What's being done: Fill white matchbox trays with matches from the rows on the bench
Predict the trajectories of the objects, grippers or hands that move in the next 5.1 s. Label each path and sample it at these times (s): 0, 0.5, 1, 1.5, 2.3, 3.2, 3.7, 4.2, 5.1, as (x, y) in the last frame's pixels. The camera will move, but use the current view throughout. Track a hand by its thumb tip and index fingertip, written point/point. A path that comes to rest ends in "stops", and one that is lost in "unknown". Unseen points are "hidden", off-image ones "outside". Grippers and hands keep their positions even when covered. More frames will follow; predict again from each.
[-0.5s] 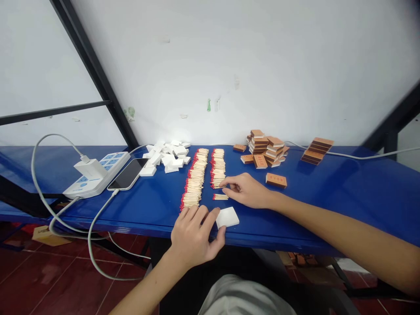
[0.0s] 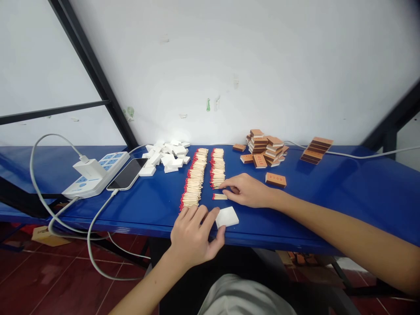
right hand: (225, 192)/(218, 192) (225, 192)/(218, 191) (225, 191)/(219, 192) (224, 192)/(221, 195) (225, 190)/(217, 189) (226, 189)/(221, 190) (226, 190)/(221, 192) (224, 192)/(220, 191) (218, 201)/(217, 196)

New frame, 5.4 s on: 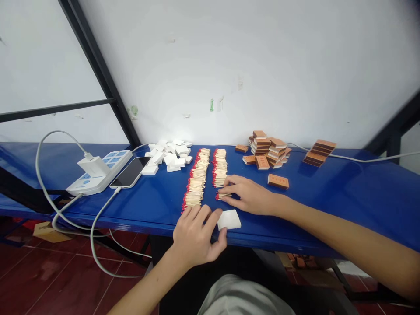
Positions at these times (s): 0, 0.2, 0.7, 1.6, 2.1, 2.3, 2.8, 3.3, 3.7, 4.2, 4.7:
white matchbox tray: (229, 220) (229, 220) (229, 220) (227, 215) (225, 214) (221, 216) (222, 218) (221, 219) (222, 217) (220, 210) (222, 211)
small bunch of red-tipped matches: (223, 196) (223, 196) (223, 198) (225, 198) (227, 196) (227, 215) (223, 216) stops
left hand: (222, 227)/(222, 213) (222, 227)/(222, 213) (221, 226)/(222, 212) (221, 223)/(221, 209) (220, 222)/(219, 209) (220, 223)/(218, 211) (219, 224)/(218, 212) (217, 224)/(219, 212) stops
right hand: (223, 199)/(220, 201) (224, 198)/(221, 200) (225, 198)/(222, 200) (228, 198)/(224, 202) (228, 198)/(226, 200) (227, 219)/(222, 222) (223, 221)/(217, 221) (224, 217)/(218, 225) (224, 214)/(219, 219) (228, 210)/(223, 214) (233, 205)/(226, 196)

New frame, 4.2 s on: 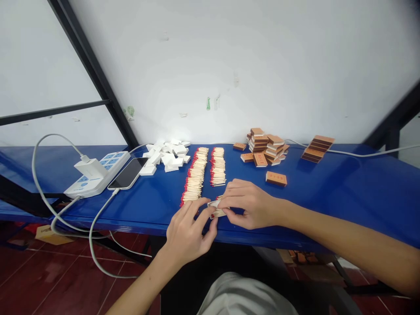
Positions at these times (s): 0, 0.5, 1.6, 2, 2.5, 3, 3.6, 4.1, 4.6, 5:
small bunch of red-tipped matches: (219, 198) (219, 198) (225, 199) (219, 213) (219, 214) (218, 215) (221, 214) (222, 215) stops
right hand: (225, 209)/(220, 213) (231, 204)/(224, 194) (231, 198)/(233, 200) (227, 212)/(227, 213) (228, 216)/(227, 217) (226, 214)/(227, 217) (228, 192)/(226, 194) (227, 189)/(219, 187) stops

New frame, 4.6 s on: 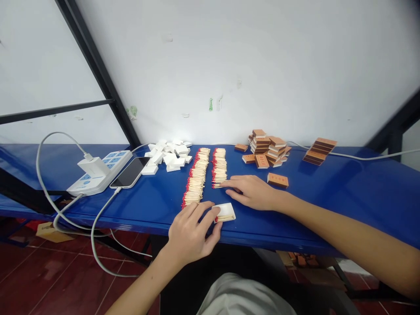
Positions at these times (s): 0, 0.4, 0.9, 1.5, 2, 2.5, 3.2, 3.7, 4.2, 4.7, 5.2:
right hand: (228, 191)/(220, 187) (228, 192)/(220, 189) (228, 193)/(219, 191) (227, 194)/(217, 188) (228, 192)/(218, 189) (229, 189)/(221, 187) (226, 189)/(218, 186) (225, 192)/(216, 190) (222, 192)/(223, 194) (219, 192)/(223, 194) (223, 190)/(215, 186)

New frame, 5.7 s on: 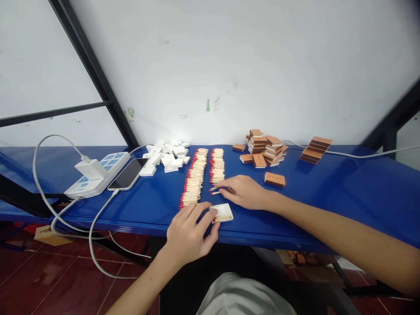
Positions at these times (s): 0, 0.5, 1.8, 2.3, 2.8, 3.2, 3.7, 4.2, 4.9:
right hand: (221, 190)/(213, 188) (222, 193)/(212, 191) (226, 194)/(222, 198) (226, 193)/(223, 197) (220, 197)/(221, 197) (217, 197)/(220, 197) (225, 188)/(219, 184) (225, 187)/(220, 187) (224, 191)/(218, 191)

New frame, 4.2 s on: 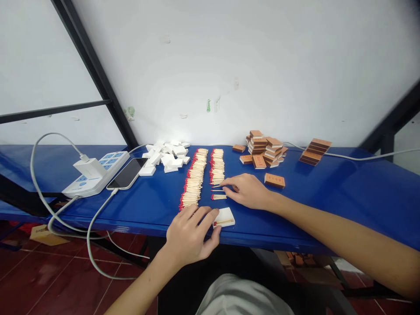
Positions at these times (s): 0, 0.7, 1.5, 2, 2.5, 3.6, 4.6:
right hand: (225, 188)/(220, 188) (224, 192)/(218, 192) (226, 193)/(222, 195) (225, 194)/(223, 197) (226, 189)/(219, 185) (226, 189)/(217, 187) (224, 189)/(218, 183)

